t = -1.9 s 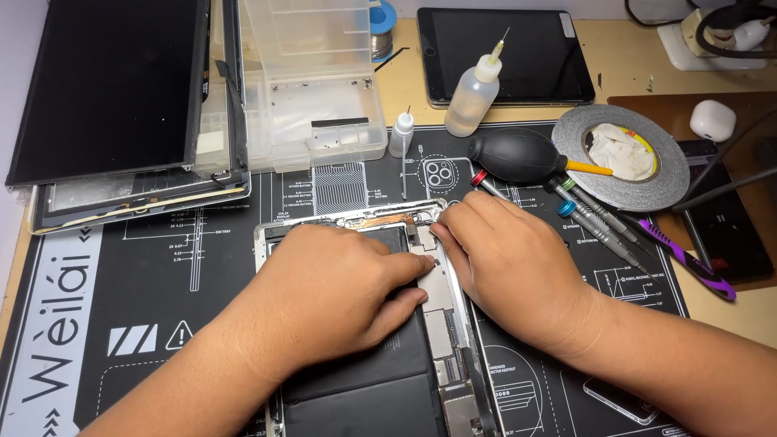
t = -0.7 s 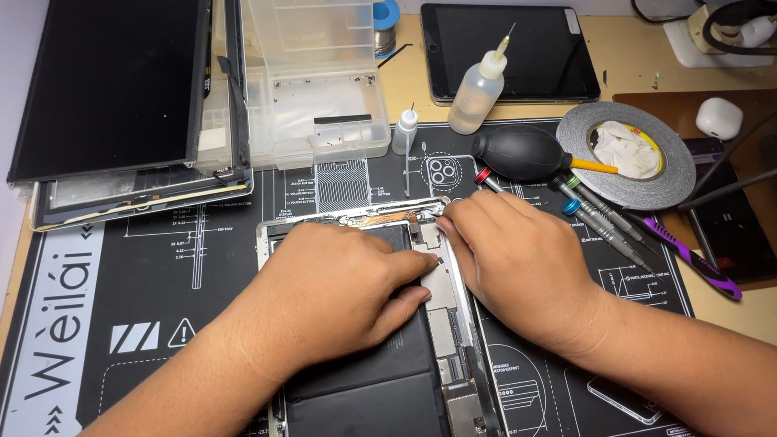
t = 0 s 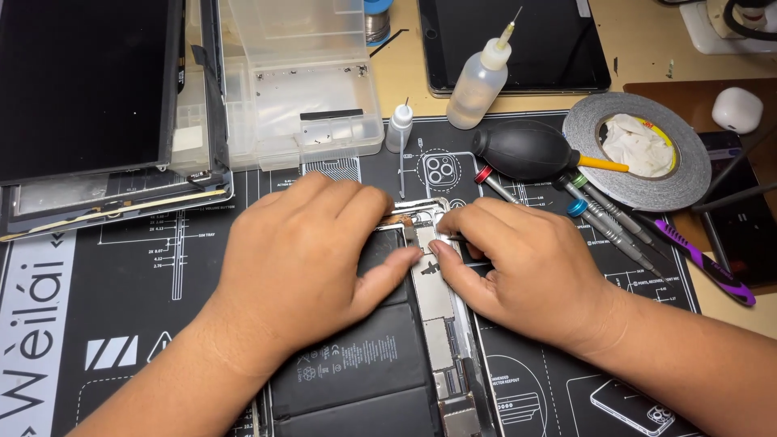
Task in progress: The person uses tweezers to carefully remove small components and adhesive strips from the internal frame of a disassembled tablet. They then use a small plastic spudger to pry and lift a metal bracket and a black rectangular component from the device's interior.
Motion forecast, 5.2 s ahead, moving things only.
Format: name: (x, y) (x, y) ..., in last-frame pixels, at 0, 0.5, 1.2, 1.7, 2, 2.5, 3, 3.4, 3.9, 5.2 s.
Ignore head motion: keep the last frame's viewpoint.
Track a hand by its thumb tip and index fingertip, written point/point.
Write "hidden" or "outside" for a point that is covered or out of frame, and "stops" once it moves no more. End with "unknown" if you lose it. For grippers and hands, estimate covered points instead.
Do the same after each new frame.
opened tablet chassis with black battery: (370, 358) (366, 353) (368, 353) (364, 360) (352, 391) (346, 410) (347, 401) (348, 400) (350, 401) (359, 399)
black tweezers: (461, 226) (474, 245) (474, 251) (504, 255) (553, 285) (564, 314) (559, 309) (556, 306) (559, 306) (566, 321)
left hand: (416, 249)/(367, 224) (392, 218)/(371, 222) (381, 215)/(377, 188) (362, 205)/(356, 200) (358, 207)/(350, 209) (359, 220)/(354, 217) (359, 219)/(358, 207) (361, 220)/(356, 207) (359, 217)/(358, 208) (361, 214)/(364, 206)
right hand: (439, 245)/(447, 234) (462, 244)/(457, 238) (449, 252)/(478, 256) (453, 257)/(472, 257) (484, 268)/(497, 270) (500, 301)/(497, 287) (497, 294)/(495, 287) (502, 291)/(493, 282) (510, 302)/(496, 285) (519, 319)/(498, 286)

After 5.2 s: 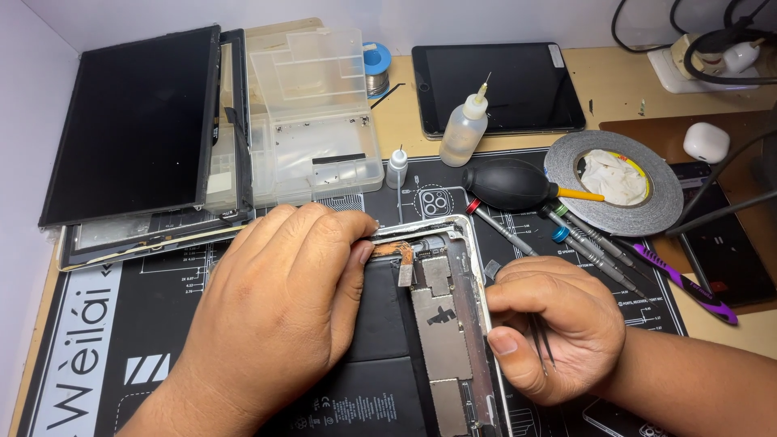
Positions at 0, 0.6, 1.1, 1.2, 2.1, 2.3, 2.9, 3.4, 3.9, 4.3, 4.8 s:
opened tablet chassis with black battery: (359, 401) (362, 400) (359, 396) (359, 396) (358, 385) (358, 384) (357, 374) (358, 378) (366, 356) (359, 356) (354, 362)
black tweezers: (538, 333) (540, 337) (537, 335) (537, 335) (509, 307) (502, 309) (480, 297) (478, 296) (492, 280) (489, 271) (497, 247)
left hand: (360, 244)/(363, 237) (363, 244)/(368, 238) (367, 243)/(375, 238) (369, 244)/(377, 239) (352, 237)/(361, 232) (351, 239)/(354, 233) (346, 239)/(346, 232) (310, 256)/(253, 289) (300, 282)/(291, 203) (288, 266)/(299, 192) (270, 284)/(303, 203)
right hand: (497, 332)/(480, 304) (502, 341)/(480, 313) (501, 345)/(476, 316) (500, 347)/(477, 317) (465, 293)/(483, 307) (460, 285)/(473, 302) (447, 280)/(460, 289) (448, 280)/(463, 288) (471, 266)/(489, 277) (469, 260)/(487, 270) (464, 264)/(485, 226)

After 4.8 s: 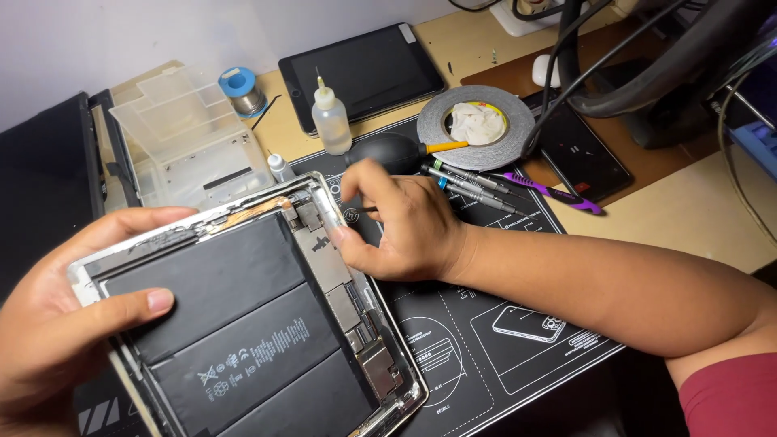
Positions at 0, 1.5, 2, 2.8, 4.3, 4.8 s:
black tweezers: (367, 210) hidden hidden hidden hidden (375, 190)
right hand: (344, 232)/(350, 196) (350, 194)/(321, 199) (359, 193)/(323, 197) (361, 191)/(328, 196) (353, 188)/(332, 194) (359, 194)/(365, 168)

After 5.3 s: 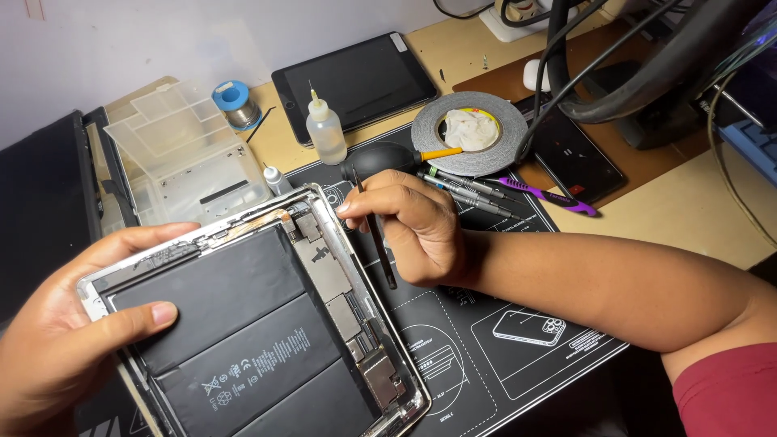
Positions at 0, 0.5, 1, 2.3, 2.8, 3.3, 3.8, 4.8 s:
black tweezers: (374, 228) (366, 201) (422, 158) (386, 203) (383, 200) (383, 197) (381, 180) (382, 177)
left hand: (174, 309)/(193, 236) (170, 311)/(189, 239) (174, 313)/(189, 239) (183, 300)/(194, 237) stops
right hand: (381, 203)/(346, 214) (373, 177)/(355, 183) (389, 140)/(371, 118) (347, 203)/(355, 196) (344, 204)/(353, 199) (342, 201)/(350, 198) (340, 192)/(349, 186) (345, 193)/(350, 183)

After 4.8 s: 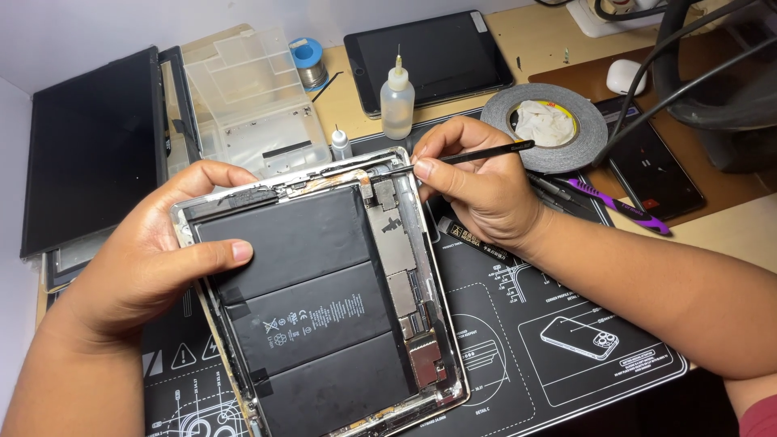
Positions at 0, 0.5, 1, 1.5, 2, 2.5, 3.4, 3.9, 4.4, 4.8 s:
opened tablet chassis with black battery: (328, 308) (331, 306) (332, 307) (336, 332) (339, 336) stops
black tweezers: (461, 158) (455, 159) (445, 162) (437, 188) (427, 194) (421, 199) (419, 207) (422, 201) (425, 199) (442, 201)
left hand: (247, 248)/(252, 195) (254, 249)/(251, 202) (257, 255)/(268, 200) (263, 281)/(264, 223) (267, 287)/(263, 232) (271, 289)/(261, 239) (278, 290)/(263, 233) (342, 276)/(327, 284) (357, 266)/(339, 275) (358, 269)/(340, 272)
right hand: (419, 168)/(426, 159) (410, 170)/(415, 164) (402, 173)/(410, 170) (392, 201)/(400, 198) (386, 210)/(393, 208) (379, 215)/(387, 214) (379, 224)/(382, 220) (380, 217)/(385, 215) (382, 211)/(390, 210) (388, 205)/(394, 202)

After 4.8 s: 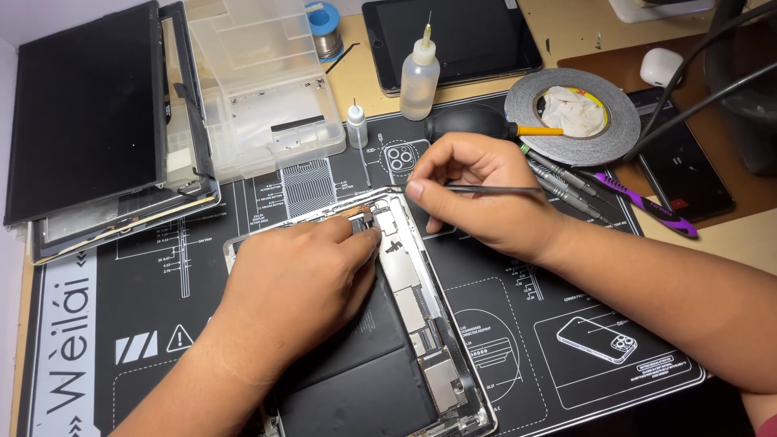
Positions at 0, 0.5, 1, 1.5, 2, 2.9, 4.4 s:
black tweezers: (469, 189) (470, 147) (438, 147) (432, 157) (428, 169) stops
left hand: (370, 257)/(351, 259) (368, 258)/(356, 261) (368, 257)/(356, 259) (369, 258)/(359, 258) (368, 258)/(356, 260) (367, 261)/(361, 253) (386, 265)/(364, 251)
right hand: (409, 190)/(416, 188) (430, 153)/(410, 146) (442, 149)/(404, 130) (413, 172)/(411, 161) (398, 186)/(389, 184) (400, 190)/(392, 194) (398, 188)/(393, 191)

